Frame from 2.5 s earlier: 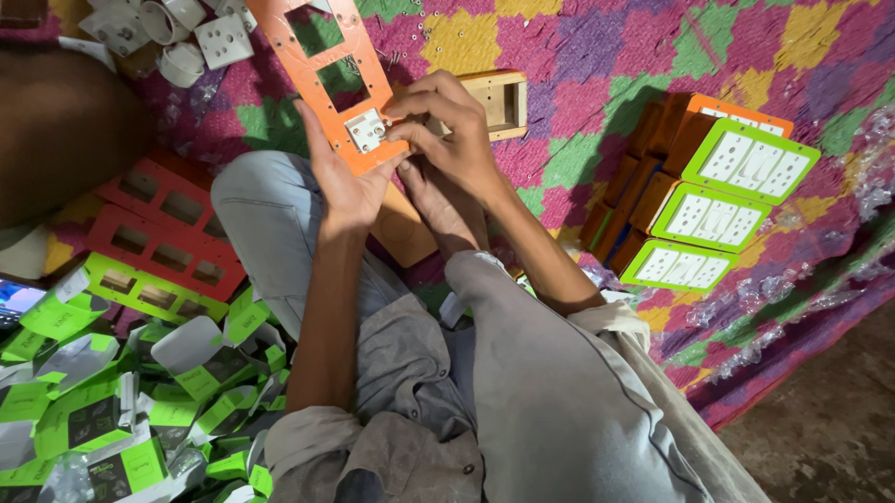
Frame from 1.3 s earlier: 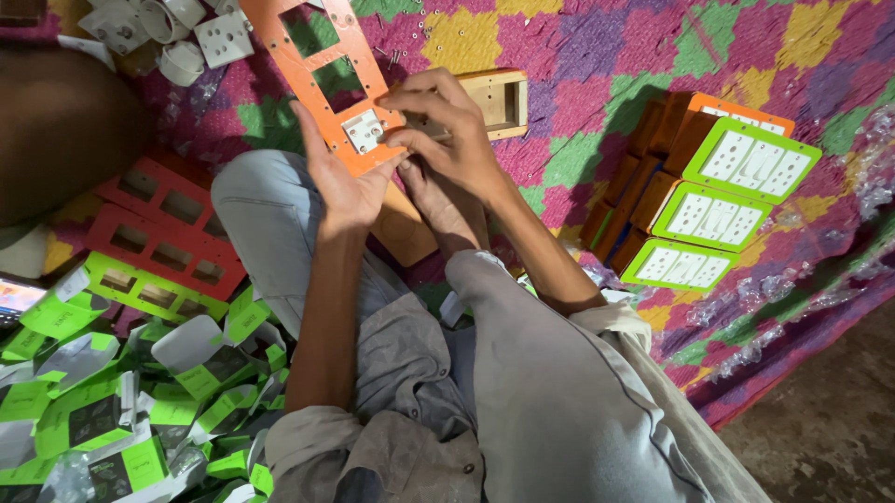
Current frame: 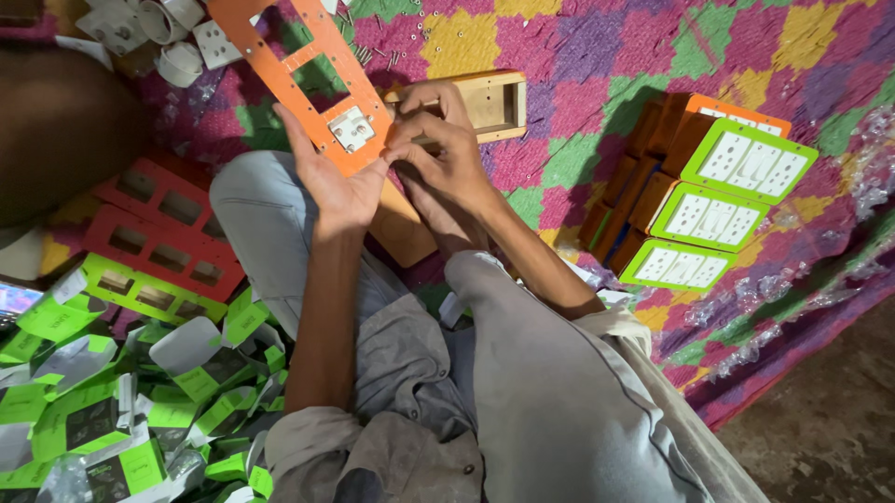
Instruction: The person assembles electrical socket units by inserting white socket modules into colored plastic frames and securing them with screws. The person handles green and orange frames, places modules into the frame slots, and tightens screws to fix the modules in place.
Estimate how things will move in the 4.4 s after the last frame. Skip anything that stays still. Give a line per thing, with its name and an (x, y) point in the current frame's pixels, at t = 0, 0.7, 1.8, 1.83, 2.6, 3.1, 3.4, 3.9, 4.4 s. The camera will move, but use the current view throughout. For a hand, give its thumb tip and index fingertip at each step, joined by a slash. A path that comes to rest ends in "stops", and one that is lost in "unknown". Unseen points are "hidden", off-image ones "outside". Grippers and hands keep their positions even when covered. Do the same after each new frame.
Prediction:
orange faceplate with white socket: (308, 64) (304, 64) (311, 59) (303, 59) (233, 62) (270, 42) (292, 43) (304, 40) (306, 37)
left hand: (274, 112)/(336, 80) (274, 114)/(335, 80) (352, 107)/(330, 82) (341, 103)/(322, 83) (268, 79)/(255, 71) (316, 70)/(291, 60) (339, 75)/(315, 65) (350, 83)/(326, 72) (372, 115)/(251, 67)
right hand: (384, 154)/(389, 134) (384, 154)/(392, 125) (389, 106)/(377, 69) (390, 97)/(377, 62) (361, 57)/(347, 44) (389, 72)/(385, 60) (374, 89)/(372, 79) (367, 92)/(375, 83) (398, 56)/(390, 57)

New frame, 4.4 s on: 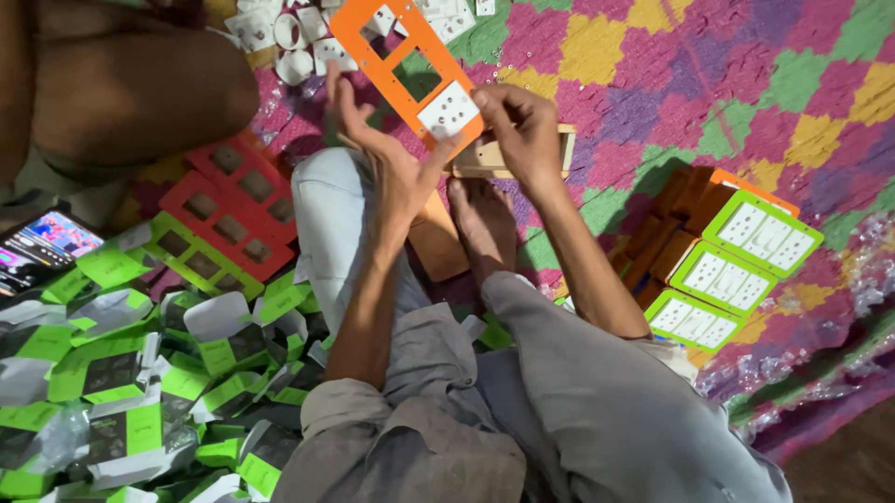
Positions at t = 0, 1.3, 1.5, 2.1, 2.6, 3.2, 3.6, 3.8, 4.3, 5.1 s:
orange faceplate with white socket: (408, 70) (406, 137) (413, 136) (424, 138) (429, 145) (432, 147) (435, 148) (435, 149) (431, 148) (426, 144)
left hand: (453, 137)/(371, 81) (347, 103)/(402, 76) (351, 101)/(403, 73) (369, 96)/(434, 86) (376, 100)/(436, 91) (381, 102)/(439, 92) (386, 102)/(446, 91) (385, 104)/(446, 94) (375, 101)/(442, 94) (364, 99)/(437, 88)
right hand: (479, 97)/(470, 97) (490, 75)/(488, 59) (488, 78)/(489, 68) (473, 106)/(467, 89) (454, 109)/(449, 101) (454, 111)/(453, 100) (458, 111)/(463, 100) (458, 111)/(466, 103) (451, 141)/(447, 101) (457, 136)/(447, 117)

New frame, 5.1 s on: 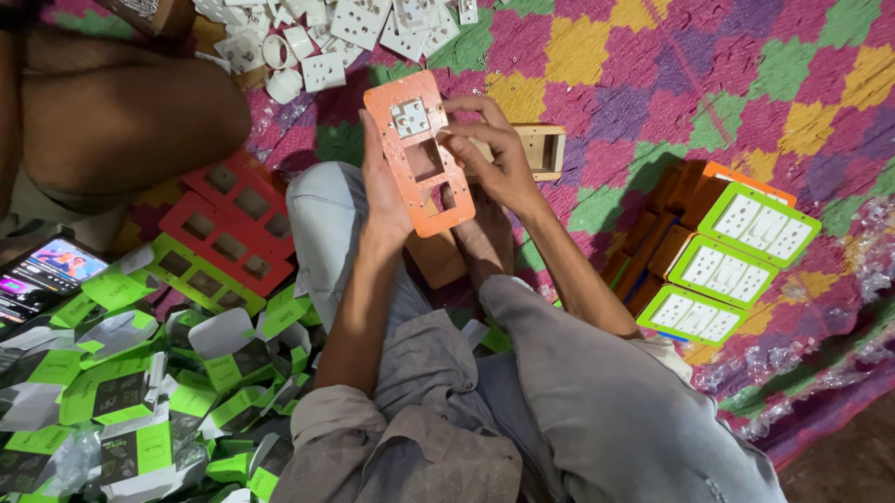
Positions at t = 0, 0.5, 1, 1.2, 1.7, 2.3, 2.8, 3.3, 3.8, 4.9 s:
orange faceplate with white socket: (420, 152) (420, 152) (418, 152) (417, 150) (417, 150) (416, 151) (419, 152) (421, 157) (424, 123) (475, 137)
left hand: (357, 112)/(427, 97) (357, 113)/(425, 96) (354, 114)/(422, 96) (352, 111)/(422, 96) (353, 112)/(421, 96) (353, 113)/(419, 95) (357, 114)/(423, 99) (359, 115)/(428, 104) (356, 119)/(373, 85) (464, 133)/(446, 112)
right hand: (450, 143)/(439, 125) (453, 141)/(447, 117) (449, 143)/(433, 123) (449, 139)/(438, 119) (449, 143)/(436, 117) (442, 139)/(425, 107) (429, 151)/(427, 98) (429, 143)/(433, 115) (471, 162)/(458, 138) outside

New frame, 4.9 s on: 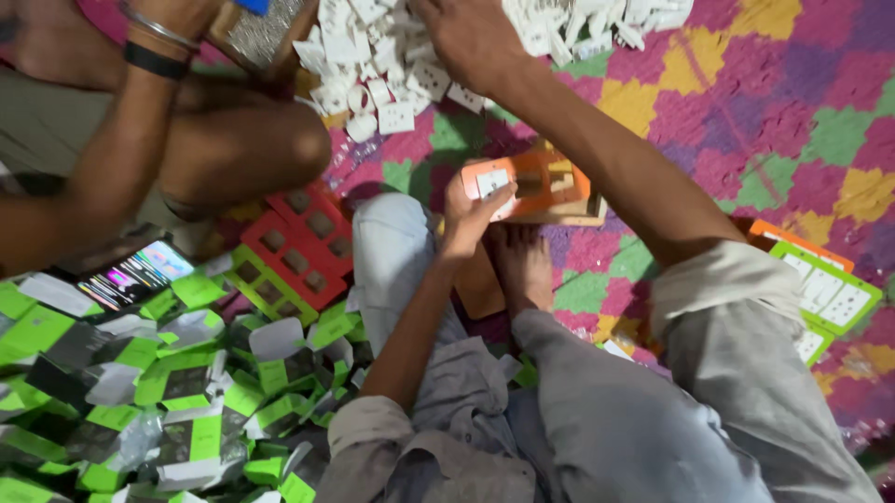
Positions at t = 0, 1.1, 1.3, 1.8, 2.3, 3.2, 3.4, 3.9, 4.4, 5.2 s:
orange faceplate with white socket: (526, 186) (518, 166) (519, 168) (527, 168) (512, 161) (455, 133) (438, 131) (468, 137) (478, 147) (485, 155)
white switch module: hidden hidden hidden (429, 48) (514, 161) (446, 152) (431, 150) (462, 154) (476, 157) (481, 167)
left hand: (516, 182)/(501, 163) (507, 172)/(497, 152) (507, 171)/(495, 152) (487, 159)/(494, 159) (482, 163)/(485, 157) (444, 160)/(421, 146) (433, 158)/(407, 145) (463, 164)/(437, 147) (481, 169)/(457, 150) (488, 173)/(471, 155)
right hand: (437, 42)/(414, 2) (428, 58)/(418, 10) (417, 48)/(410, 13) (441, 63)/(451, 31) (511, 178)/(534, 155) (518, 151)/(518, 138) (502, 153)/(504, 143) (549, 140)/(551, 135) (514, 158)/(492, 144) (486, 161)/(491, 152)

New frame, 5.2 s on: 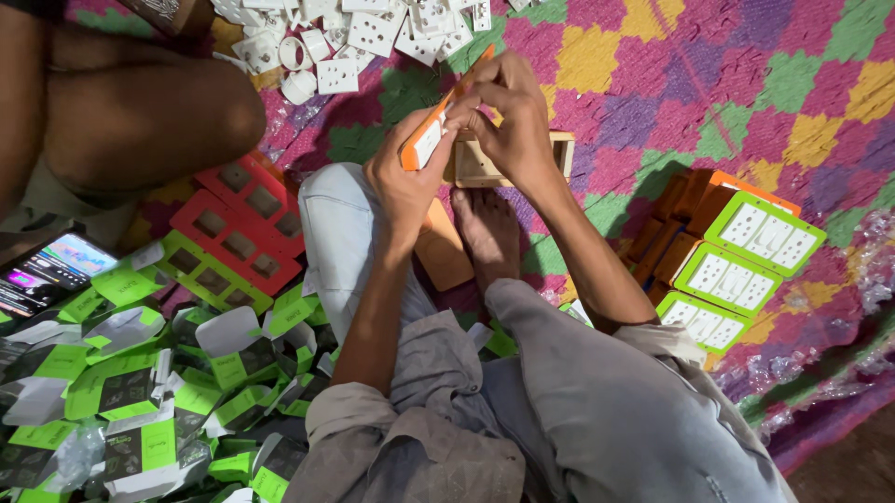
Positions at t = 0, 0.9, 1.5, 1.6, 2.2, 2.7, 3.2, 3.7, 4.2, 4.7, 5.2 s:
orange faceplate with white socket: (445, 109) (456, 127) (480, 98) (480, 101) (420, 73) (389, 77) (390, 85) (414, 86) (421, 91) stops
white switch module: (441, 123) (459, 131) (461, 110) (461, 113) (403, 102) (399, 101) (401, 103) (419, 106) (426, 111) stops
left hand: (449, 130)/(429, 110) (465, 139)/(447, 109) (486, 150)/(440, 79) (485, 148)/(449, 84) (429, 127)/(390, 93) (368, 112)/(402, 88) (358, 108)/(408, 85) (378, 110)/(428, 98) stops
right hand: (446, 116)/(451, 106) (461, 124)/(469, 103) (514, 71)/(519, 75) (516, 69)/(520, 75) (494, 113)/(495, 105) (491, 115)/(488, 97) (478, 105)/(484, 95) (468, 111)/(461, 95) (456, 114)/(453, 101) stops

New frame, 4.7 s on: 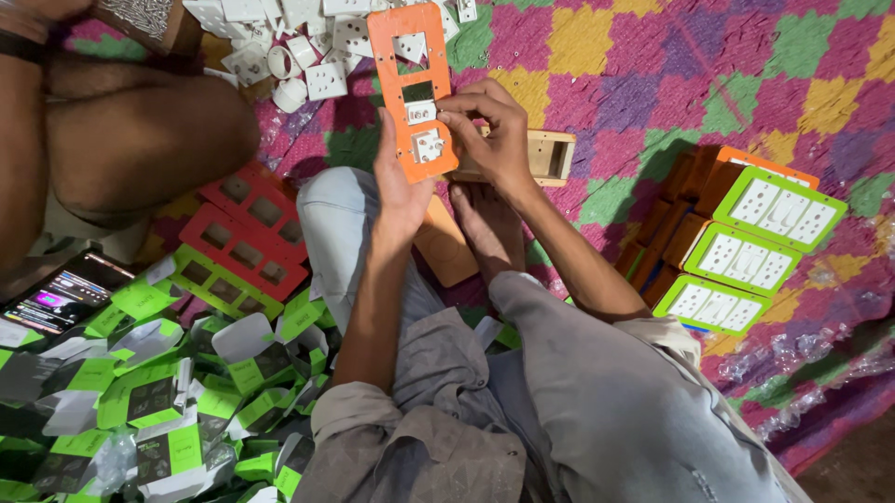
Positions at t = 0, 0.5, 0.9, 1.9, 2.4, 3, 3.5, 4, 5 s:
orange faceplate with white socket: (414, 92) (415, 92) (416, 94) (393, 91) (390, 89) (387, 87) (430, 76) (427, 104) (373, 98)
white switch module: (421, 112) (420, 111) (423, 114) (401, 109) (401, 109) (397, 107) (430, 106) (434, 127) (384, 124)
left hand: (377, 116)/(421, 102) (376, 115)/(422, 103) (377, 117)/(426, 102) (356, 118)/(402, 97) (354, 118)/(400, 96) (352, 118)/(396, 94) (437, 125)/(401, 87) (445, 124)/(430, 108) (395, 123)/(379, 113)
right hand: (444, 118)/(442, 106) (444, 118)/(442, 105) (434, 125)/(448, 101) (428, 162)/(436, 129) (429, 159)/(431, 110) (428, 155)/(426, 108) (448, 138)/(450, 92) (449, 141)/(450, 105) (432, 104)/(429, 93)

